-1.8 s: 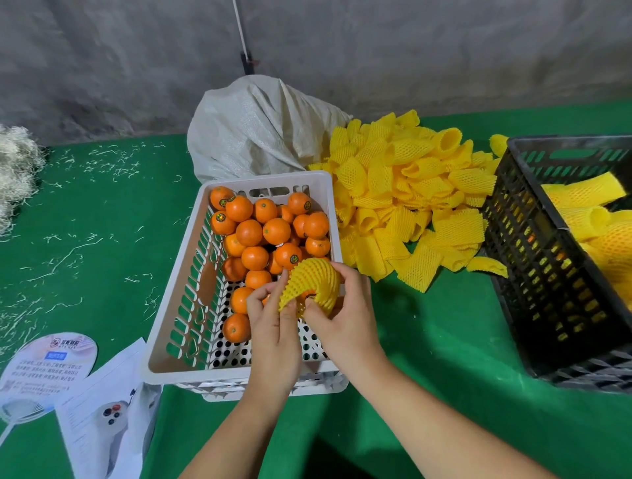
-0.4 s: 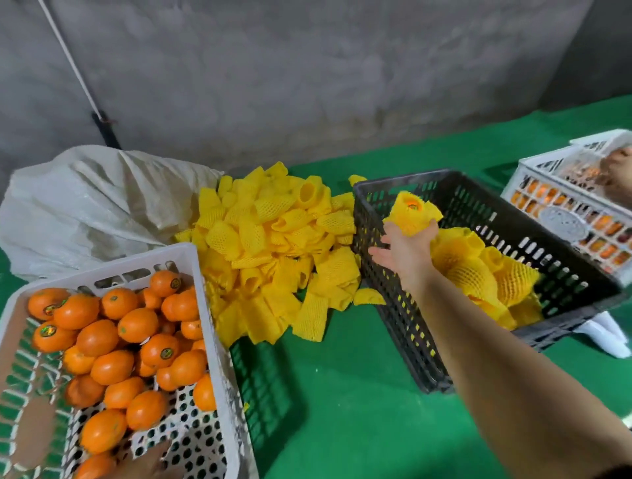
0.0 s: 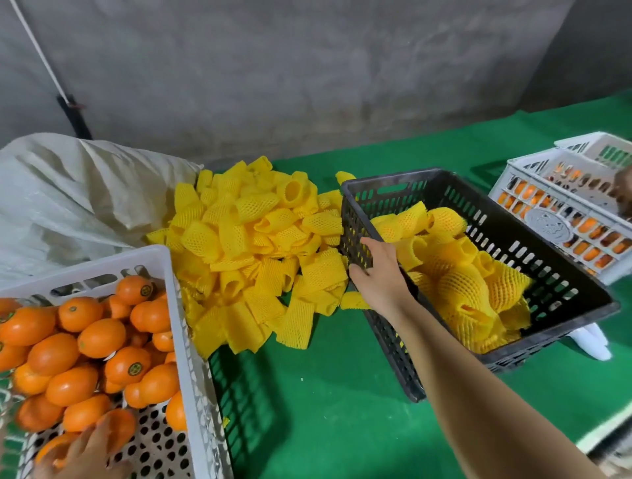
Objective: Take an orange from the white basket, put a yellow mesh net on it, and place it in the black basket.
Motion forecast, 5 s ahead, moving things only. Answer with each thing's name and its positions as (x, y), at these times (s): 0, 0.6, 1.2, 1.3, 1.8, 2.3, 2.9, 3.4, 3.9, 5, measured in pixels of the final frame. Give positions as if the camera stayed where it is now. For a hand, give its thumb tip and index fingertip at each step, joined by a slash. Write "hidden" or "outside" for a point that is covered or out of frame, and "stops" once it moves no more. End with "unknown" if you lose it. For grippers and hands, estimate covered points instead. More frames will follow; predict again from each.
orange: (117, 429) (144, 458) (141, 447) (146, 432) (126, 443) (151, 446) (123, 446) (95, 461) (134, 455) (149, 438)
yellow mesh net: hidden hidden (296, 295) (282, 296) (168, 378) (139, 404) (124, 398) (90, 436) (125, 422) (141, 434)
right hand: (352, 264)/(363, 239) (304, 328)/(302, 319) (309, 299)/(308, 292) (283, 307)/(289, 285) (183, 387)/(187, 391) (174, 416)/(165, 421) (131, 422)/(137, 423) outside/(92, 477) outside/(110, 428) (122, 475)/(145, 398)

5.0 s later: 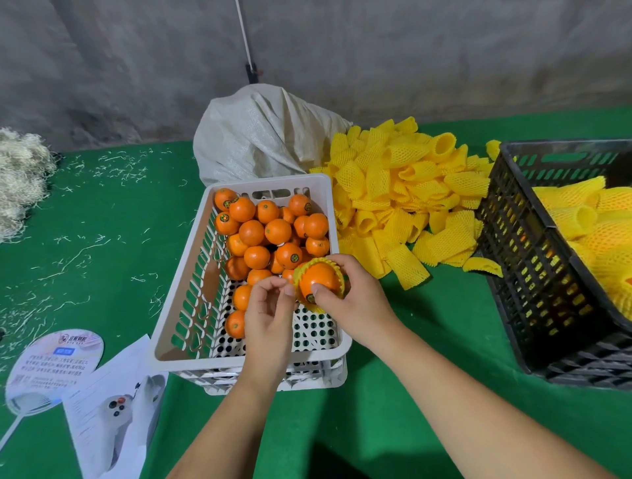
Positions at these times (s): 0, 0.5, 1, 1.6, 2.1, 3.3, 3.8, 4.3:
orange: (319, 282) (322, 280) (335, 275) (331, 271) (304, 282) (414, 226) (593, 192) (593, 192)
yellow mesh net: (321, 272) (316, 269) (332, 265) (329, 262) (303, 277) (415, 223) (593, 188) (593, 188)
orange: (237, 324) (237, 324) (237, 324) (237, 324) (237, 324) hidden hidden (271, 293)
left hand: (291, 286)/(290, 283) (293, 285)/(295, 281) (316, 296)/(312, 285) (308, 292)/(310, 282) (307, 271)/(318, 274) (280, 324)/(266, 295) unknown
right hand: (312, 286)/(324, 254) (302, 288)/(321, 253) (324, 288)/(350, 251) (325, 273)/(342, 241) (321, 282)/(318, 245) (393, 238)/(424, 202) (554, 210)/(591, 200) (508, 235)/(522, 197)

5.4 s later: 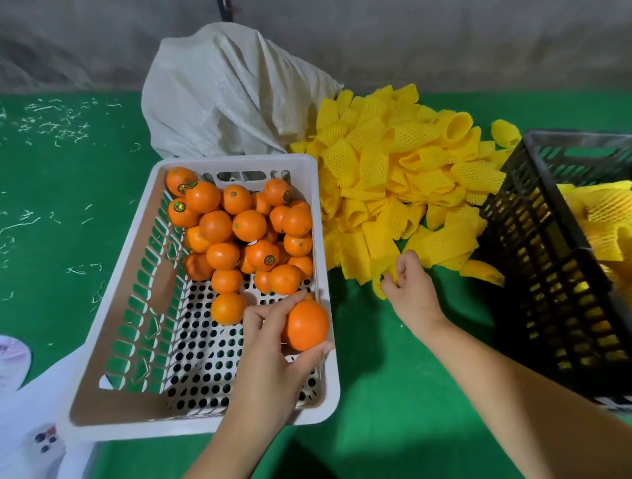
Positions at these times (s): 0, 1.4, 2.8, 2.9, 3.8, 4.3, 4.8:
orange: (306, 325) (261, 337) (292, 322) (296, 324) (281, 322) (301, 326) (555, 221)
yellow mesh net: (386, 274) (297, 294) (295, 297) (295, 299) (280, 309) (299, 320) (553, 215)
left hand: (331, 352)/(307, 295) (296, 343)/(261, 298) (261, 325)/(271, 326) (259, 328)/(269, 325) (283, 335)/(284, 302) (307, 366)/(290, 291) (346, 386)/(322, 308)
right hand: (384, 279)/(396, 274) (274, 341)/(271, 332) (281, 355)/(314, 291) (280, 358)/(312, 292) (316, 333)/(307, 310) (272, 357)/(310, 275) (512, 235)/(578, 225)

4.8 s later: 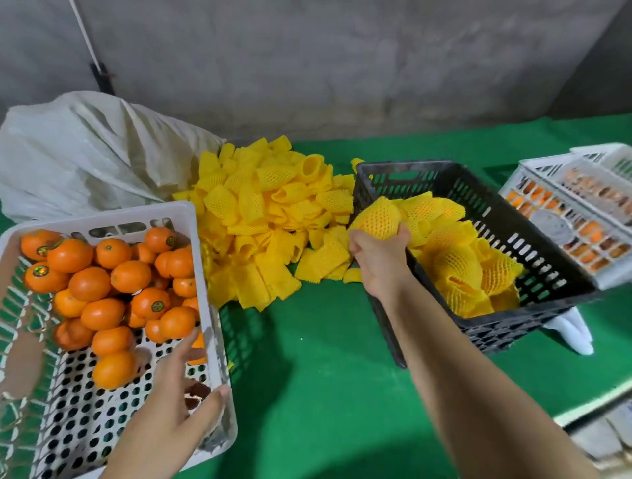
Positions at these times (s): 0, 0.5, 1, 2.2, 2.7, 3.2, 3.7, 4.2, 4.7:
orange: (376, 224) (387, 206) stops
yellow mesh net: (376, 220) (391, 208) stops
orange: (115, 369) (115, 369) (117, 363) (144, 349) (147, 343) (148, 338) (153, 325) (176, 334) (174, 337)
yellow mesh net: (250, 285) (250, 285) (250, 285) (238, 309) (234, 317) (233, 308) (220, 292) (212, 288) (200, 285)
left hand: (227, 393)/(195, 328) (199, 348)/(193, 326) (164, 380)/(144, 343) (157, 356)/(128, 336) (157, 351)/(134, 330) (152, 355)/(135, 321) (161, 343)/(147, 306) (192, 335)/(168, 309) (175, 342)/(162, 315)
right hand: (345, 238)/(389, 224) (359, 232)/(365, 203) (289, 328)/(275, 305) (246, 323)/(242, 314) (245, 329)/(240, 318) (245, 322)/(238, 314) (217, 307)/(222, 282) (206, 308)/(208, 302) (205, 305)/(203, 296)

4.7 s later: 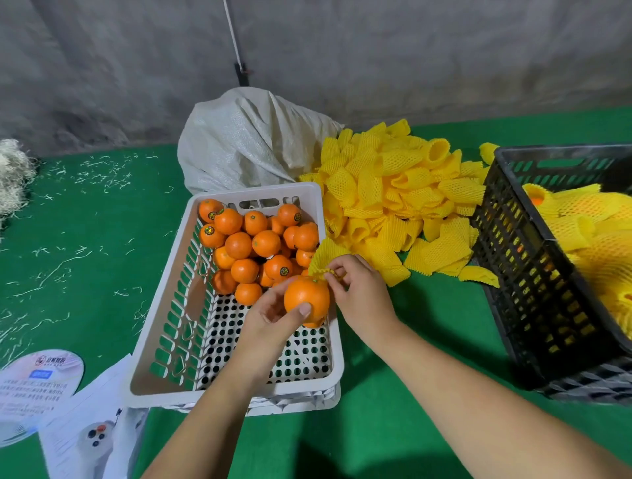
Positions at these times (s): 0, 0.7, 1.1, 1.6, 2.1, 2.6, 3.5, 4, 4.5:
orange: (307, 298) (288, 295) (271, 298) (270, 297) (297, 300) (301, 289) (519, 188) (535, 174) (535, 174)
yellow mesh net: (328, 258) (307, 262) (267, 266) (274, 283) (304, 290) (300, 280) (521, 184) (537, 169) (537, 169)
orange: (314, 320) (314, 320) (314, 320) (314, 320) (314, 320) (314, 320) (314, 320) (314, 320) (311, 306)
left hand: (310, 302)/(297, 278) (300, 295)/(271, 275) (264, 299)/(273, 289) (269, 295)/(273, 288) (273, 294)/(279, 296) (263, 281)/(267, 276) (376, 332)/(347, 296) (391, 327)/(350, 313) (310, 310)/(293, 290)
right hand: (330, 277)/(329, 268) (296, 291)/(294, 286) (292, 298)/(289, 278) (275, 324)/(289, 308) (293, 311)/(311, 275) (288, 297)/(307, 254) (476, 205)/(526, 194) (497, 200)/(530, 173) (387, 292)/(382, 270)

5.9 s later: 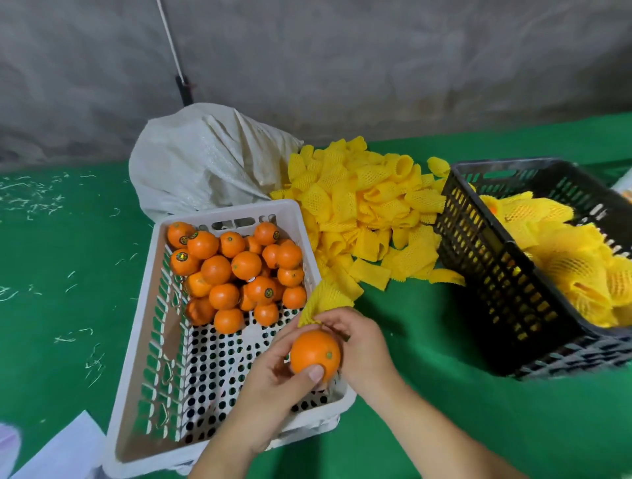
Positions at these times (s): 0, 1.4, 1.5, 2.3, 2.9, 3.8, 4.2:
orange: (316, 356) (278, 333) (276, 333) (300, 328) (290, 345) (463, 225) hidden
yellow mesh net: (325, 301) (280, 304) (281, 306) (295, 317) (288, 343) (461, 222) hidden
left hand: (326, 371)/(322, 332) (289, 338)/(270, 310) (288, 334)/(265, 313) (271, 337)/(276, 334) (286, 325)/(282, 305) (349, 365)/(333, 328) (328, 370)/(320, 331)
right hand: (324, 337)/(312, 322) (310, 330)/(304, 314) (311, 333)/(305, 322) (290, 346)/(315, 313) (300, 375)/(303, 304) (452, 237)/(481, 217) (484, 225)/(504, 193)

